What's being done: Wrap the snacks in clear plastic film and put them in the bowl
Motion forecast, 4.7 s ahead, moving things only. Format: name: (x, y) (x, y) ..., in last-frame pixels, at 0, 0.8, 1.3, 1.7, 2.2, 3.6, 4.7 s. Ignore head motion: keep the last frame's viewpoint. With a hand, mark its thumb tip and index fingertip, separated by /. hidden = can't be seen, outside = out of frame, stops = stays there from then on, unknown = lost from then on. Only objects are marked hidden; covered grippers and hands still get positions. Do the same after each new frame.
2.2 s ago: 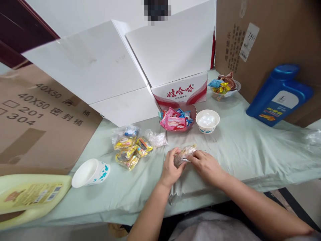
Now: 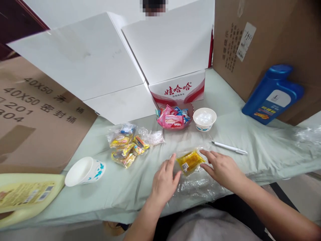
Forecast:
yellow snack packet: (190, 161) (174, 111) (179, 109) stops
clear plastic film: (193, 175) (192, 170) (192, 170) (192, 170) (195, 172) (193, 161) (192, 160)
left hand: (178, 170)/(178, 155) (178, 119)/(172, 106) (182, 162)/(182, 153) (182, 197)/(188, 187) (169, 184)/(173, 185) (161, 166)/(160, 168) (176, 180)/(177, 169)
right hand: (201, 164)/(200, 152) (194, 167)/(193, 147) (193, 167)/(194, 148) (212, 167)/(207, 159) (220, 184)/(209, 164) (220, 158)/(221, 154) (219, 183)/(211, 173)

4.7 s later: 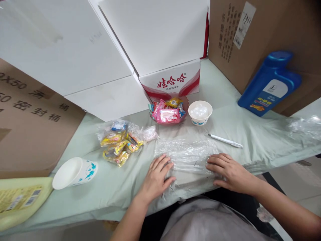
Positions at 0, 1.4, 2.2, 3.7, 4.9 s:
clear plastic film: (187, 157) (192, 160) (187, 153) (188, 155) (200, 113)
left hand: (172, 175)/(173, 165) (179, 165)/(180, 160) (194, 183)/(192, 181) (184, 167)/(189, 164) (181, 162)/(184, 161)
right hand: (215, 177)/(207, 167) (223, 156)/(226, 159) (181, 143)/(179, 140) (185, 148)/(186, 149) (196, 113)/(196, 112)

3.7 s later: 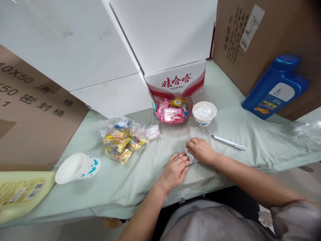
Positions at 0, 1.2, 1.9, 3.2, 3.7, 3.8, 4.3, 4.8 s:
clear plastic film: (191, 155) (204, 113) stops
pale pink snack packet: (153, 132) (153, 132) (153, 132) (184, 155) (182, 156) (179, 158) (182, 155) (182, 155)
clear plastic film: (151, 132) (151, 132) (151, 132) (183, 155) (168, 154) (170, 156) (180, 157) (182, 169)
white utility knife: (229, 142) (229, 142) (223, 137) (235, 143) stops
left hand: (186, 167)/(192, 164) (183, 162)/(186, 161) (149, 139)/(142, 138) (178, 157)/(178, 151) (149, 164)/(148, 159) (162, 159)/(161, 150) (164, 184)/(168, 184) (169, 164)/(172, 158)
right hand: (188, 148)/(189, 149) (200, 114)/(200, 113) (221, 144)/(220, 141) (217, 143)/(213, 142) (186, 161)/(183, 149) (180, 167)/(174, 153) (219, 153)/(212, 149) (200, 165)/(200, 166)

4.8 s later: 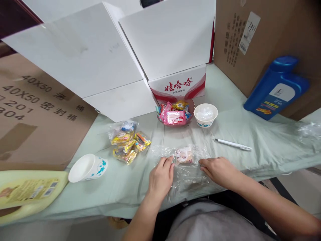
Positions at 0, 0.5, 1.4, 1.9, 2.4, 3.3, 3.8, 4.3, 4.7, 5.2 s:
pale pink snack packet: (185, 156) (183, 155) (173, 149) (186, 110) stops
clear plastic film: (184, 167) (191, 166) (191, 166) (191, 166) (191, 166) (191, 166) (192, 162) (187, 162) stops
left hand: (172, 165)/(175, 159) (181, 161)/(183, 149) (174, 143)/(173, 143) (188, 147)/(190, 144) (164, 152)/(166, 148) (164, 185)/(167, 174) (162, 190)/(166, 192) (162, 160)/(161, 155) (158, 162)/(155, 156) (169, 175)/(170, 162)
right hand: (202, 166)/(202, 167) (192, 167)/(191, 146) (192, 165)/(190, 149) (192, 165)/(190, 149) (198, 167)/(196, 148) (216, 155)/(207, 143) (222, 177)/(216, 177) (215, 155)/(211, 148) (214, 153)/(212, 144) (206, 175)/(201, 154)

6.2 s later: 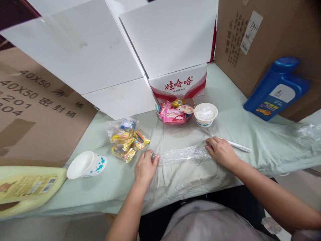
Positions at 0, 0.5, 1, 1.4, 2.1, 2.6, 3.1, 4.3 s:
clear plastic film: (183, 155) (193, 163) (193, 160) (190, 160) (191, 154) (191, 151) (191, 148) (206, 112)
left hand: (155, 155)/(153, 152) (198, 177)/(192, 156) (204, 193)/(204, 169) (199, 186)/(200, 171) (189, 172)/(190, 163) (188, 174)/(188, 158) (190, 174)/(191, 160) (180, 168)/(182, 162)
right hand: (207, 145)/(206, 143) (217, 160)/(216, 160) (189, 146)/(189, 146) (183, 146)/(183, 145) (196, 167)/(191, 155) (195, 157)/(192, 157) (191, 149)/(189, 143) (203, 127)/(203, 119)

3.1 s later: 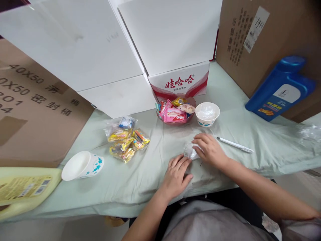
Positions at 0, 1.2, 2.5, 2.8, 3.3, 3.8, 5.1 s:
clear plastic film: (192, 149) (207, 112) stops
bunch of yellow snack sticks: (140, 139) (140, 139) (189, 155) (189, 156) (186, 154) (186, 154) (165, 137)
clear plastic film: (140, 138) (140, 138) (188, 155) (187, 156) (181, 155) (181, 168) (182, 165)
left hand: (191, 175)/(192, 161) (181, 169)/(183, 163) (178, 155)/(182, 150) (176, 154)/(176, 152) (158, 160)/(158, 157) (160, 178)/(168, 183) (167, 143)/(166, 139)
right hand: (192, 150)/(190, 144) (204, 127)/(205, 119) (200, 158)/(191, 156) (208, 153)/(201, 151) (208, 157)/(204, 153) (204, 158)/(199, 150) (203, 174)/(207, 171)

